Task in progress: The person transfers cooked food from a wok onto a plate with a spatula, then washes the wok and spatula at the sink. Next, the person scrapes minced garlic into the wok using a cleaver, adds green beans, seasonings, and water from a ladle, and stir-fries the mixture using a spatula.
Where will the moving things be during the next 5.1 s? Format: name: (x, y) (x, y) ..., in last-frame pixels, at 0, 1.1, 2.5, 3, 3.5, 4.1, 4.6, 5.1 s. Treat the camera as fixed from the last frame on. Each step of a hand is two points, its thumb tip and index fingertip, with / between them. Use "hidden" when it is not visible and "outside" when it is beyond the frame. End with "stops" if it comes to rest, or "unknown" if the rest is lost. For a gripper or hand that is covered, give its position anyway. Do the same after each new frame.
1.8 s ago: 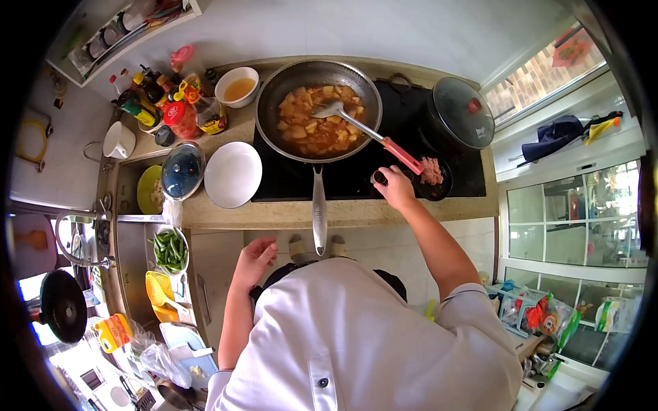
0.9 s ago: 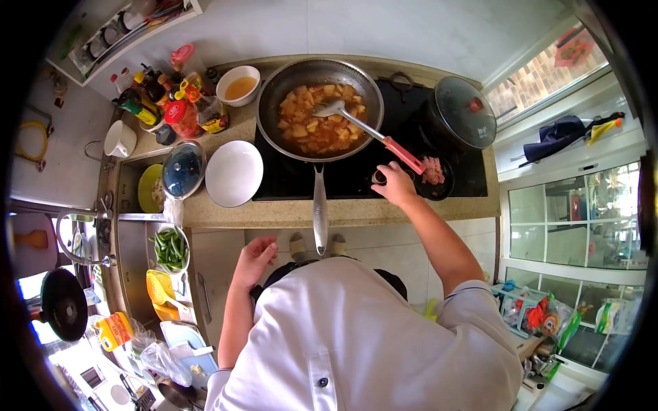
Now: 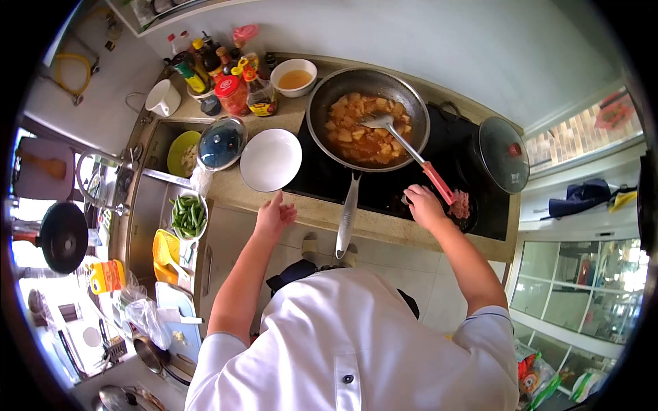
steel wok with long handle: (368, 120) (368, 119) (367, 124) (316, 161) (258, 224) (251, 238) (252, 228) (307, 188)
metal spatula with red handle: (411, 151) (446, 111) (405, 125) (346, 145) (286, 185) (274, 236) (288, 224) (349, 175)
white deep plate: (270, 160) (298, 184) stops
cooked food chunks in sauce: (367, 129) (368, 130) (351, 135) (303, 172) (261, 237) (253, 243) (255, 234) (303, 198)
left hand: (284, 194)/(288, 198) (353, 204)/(358, 216) (377, 228)/(369, 228) (362, 281)/(355, 283) (311, 336)/(307, 335) (300, 344)/(297, 342) (306, 335)/(302, 333) (324, 314)/(319, 314)
right hand: (409, 208)/(404, 195) (474, 127)/(482, 135) (437, 119)/(441, 128) (418, 160)/(408, 149) (331, 213)/(324, 197) (300, 228)/(302, 231) (317, 212)/(320, 217) (402, 191)/(399, 175)

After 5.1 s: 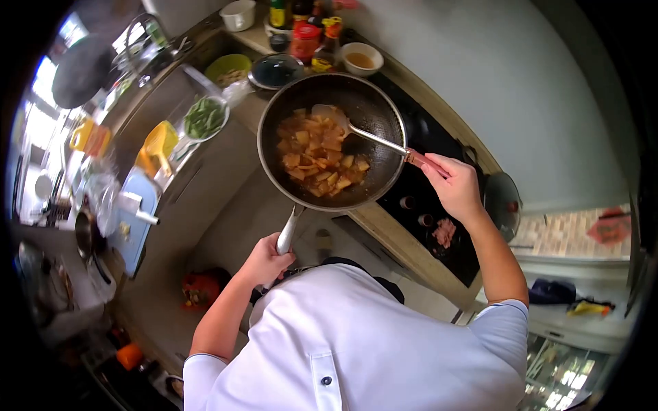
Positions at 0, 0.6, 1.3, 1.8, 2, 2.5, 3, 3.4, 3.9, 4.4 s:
steel wok with long handle: (332, 142) (404, 141) (305, 136) (263, 144) (254, 143) (242, 143) (243, 139) (255, 139) (255, 139) (230, 137)
metal spatula with red handle: (382, 141) (475, 167) (354, 150) (360, 140) (375, 130) (373, 137) (371, 97) (324, 148) (291, 147) (374, 122)
cooked food chunks in sauce: (321, 152) (388, 148) (294, 142) (266, 150) (252, 155) (238, 156) (240, 151) (244, 152) (243, 141) (225, 144)
left hand: (294, 257)/(289, 254) (337, 229)/(332, 227) (274, 250)/(270, 247) (251, 256)/(248, 252) (245, 255)/(243, 252) (237, 255)/(233, 252) (242, 252)/(240, 248) (253, 253)/(250, 250) (252, 252)/(249, 249) (233, 244)/(230, 241)
right hand: (426, 165)/(428, 154) (508, 185)/(508, 190) (403, 166)/(397, 172) (412, 155)/(408, 162) (430, 148)/(425, 156) (410, 138)/(411, 148) (426, 107)/(429, 109) (364, 130)/(374, 140) (344, 151)/(339, 155) (427, 129)/(424, 139)

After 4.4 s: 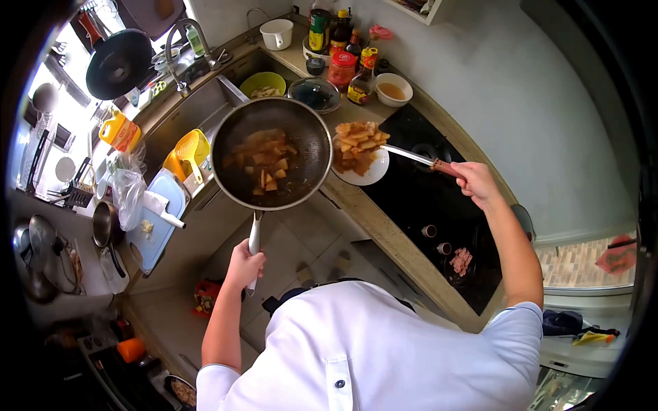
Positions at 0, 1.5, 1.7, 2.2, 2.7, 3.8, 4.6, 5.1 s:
steel wok with long handle: (271, 154) (316, 104) (323, 102) (335, 97) (350, 99) (363, 98) (354, 98) (342, 96)
metal spatula with red handle: (407, 154) (367, 115) (375, 118) (397, 143) (412, 157) (408, 167) (395, 102) (394, 135)
cooked food chunks in sauce: (267, 160) (324, 132) (328, 132) (338, 142) (356, 158) (358, 165) stops
left hand: (264, 256)/(261, 253) (283, 208)/(279, 206) (285, 204)/(279, 201) (289, 196)/(282, 192) (296, 193)/(287, 189) (297, 191)/(291, 179) (298, 200)/(290, 196) (291, 198)/(282, 196)
right hand: (455, 163)/(451, 172) (405, 157)/(401, 140) (406, 156)/(404, 140) (423, 179)/(422, 162) (441, 195)/(441, 180) (432, 201)/(434, 187) (431, 150)/(432, 134) (428, 173)/(429, 157)

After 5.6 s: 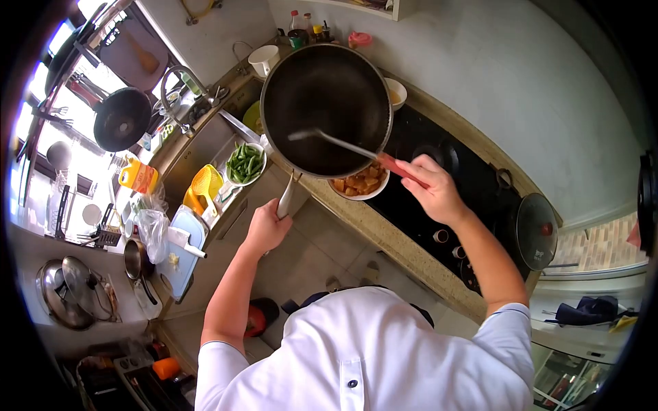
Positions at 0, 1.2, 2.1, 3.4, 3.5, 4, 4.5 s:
steel wok with long handle: (326, 111) (362, 106) (442, 153) stops
metal spatula with red handle: (360, 150) (430, 156) (441, 159) (430, 164) (432, 165) (432, 176) (432, 176)
white deep plate: (360, 181) (360, 181) (360, 181) (348, 171) (345, 168) (355, 168) (486, 309)
cooked food chunks in sauce: (359, 182) (359, 182) (359, 182) (350, 172) (346, 170) (355, 170) (483, 306)
left hand: (288, 218)/(281, 217) (320, 218)/(317, 214) (412, 221)/(405, 223) (327, 182)/(331, 172) (322, 182)/(327, 172) (310, 182)/(326, 164) (452, 312)/(467, 294)
right hand: (406, 182)/(399, 161) (477, 201)/(469, 193) (463, 212)/(468, 201) (423, 208)/(428, 190) (421, 209)/(428, 190) (395, 212)/(401, 210) (483, 347)/(483, 336)

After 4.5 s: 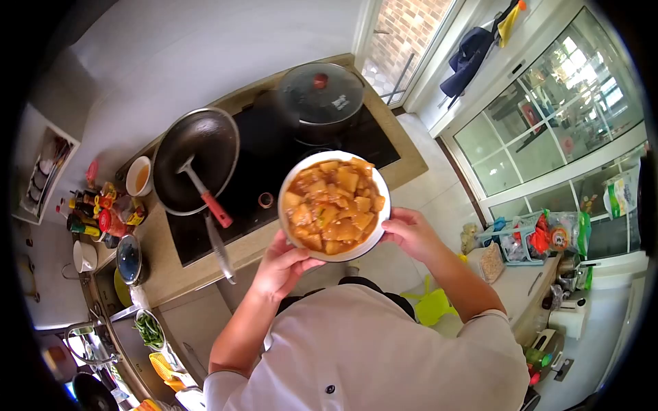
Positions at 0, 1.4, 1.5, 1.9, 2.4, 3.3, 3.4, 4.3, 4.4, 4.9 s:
steel wok with long handle: (196, 161) (196, 161) (196, 161) (196, 161) (194, 159) (144, 405) (145, 404) (133, 364) stops
metal spatula with red handle: (200, 189) (200, 189) (200, 189) (200, 189) (189, 192) (138, 389) (144, 389) (136, 365) stops
white deep plate: (334, 206) (375, 161) (351, 179) (311, 206) (311, 206) hidden hidden hidden hidden hidden
cooked food chunks in sauce: (333, 206) (374, 160) (350, 176) (315, 204) (315, 204) hidden hidden hidden hidden hidden
left hand: (307, 251)/(304, 221) (252, 312)/(258, 309) (235, 324)/(242, 322) (189, 329)/(201, 332) (220, 240)/(219, 241) outside outside (169, 398)/(168, 399) stops
right hand: (383, 224)/(372, 217) (402, 174)/(402, 181) (355, 180)/(356, 184) (216, 226)/(217, 199) (202, 217)/(196, 201) (130, 390)/(123, 390) (141, 391)/(134, 390) (101, 321)/(95, 317) (115, 354)/(108, 346) (144, 376)/(135, 367)

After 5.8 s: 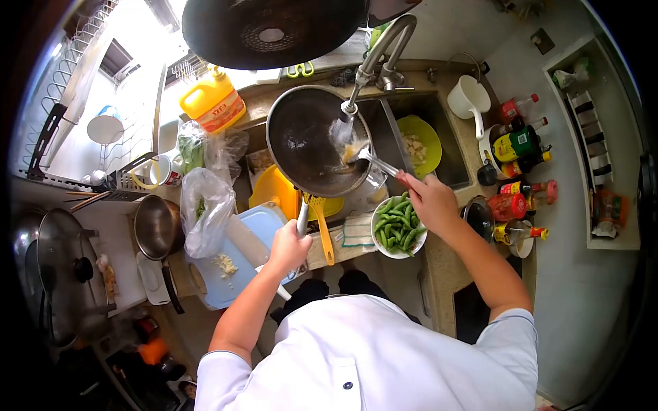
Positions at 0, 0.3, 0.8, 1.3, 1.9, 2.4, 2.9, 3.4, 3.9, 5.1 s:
steel wok with long handle: (319, 142) (330, 150) (339, 148) (306, 137) (309, 136) (337, 151) (329, 142) (295, 127) (301, 121) (346, 143)
metal spatula with red handle: (378, 163) (346, 148) (351, 145) (371, 152) (379, 159) (358, 135) (363, 170) (372, 122) (396, 122) (352, 156)
left hand: (305, 237)/(301, 232) (316, 242)/(313, 238) (327, 244)/(325, 239) (294, 237)/(290, 232) (301, 236)/(296, 232) (322, 242)/(319, 240) (318, 239)/(315, 236) (276, 231)/(272, 223) (275, 230)/(271, 224) (325, 240)/(322, 237)
right hand: (414, 191)/(406, 177) (371, 172)/(368, 158) (383, 151)/(393, 166) (406, 158)/(415, 166) (408, 159)/(419, 168) (383, 138)/(395, 147) (403, 158)/(419, 170) (404, 138)/(408, 143) (433, 141)/(434, 150) (385, 157)/(387, 155)

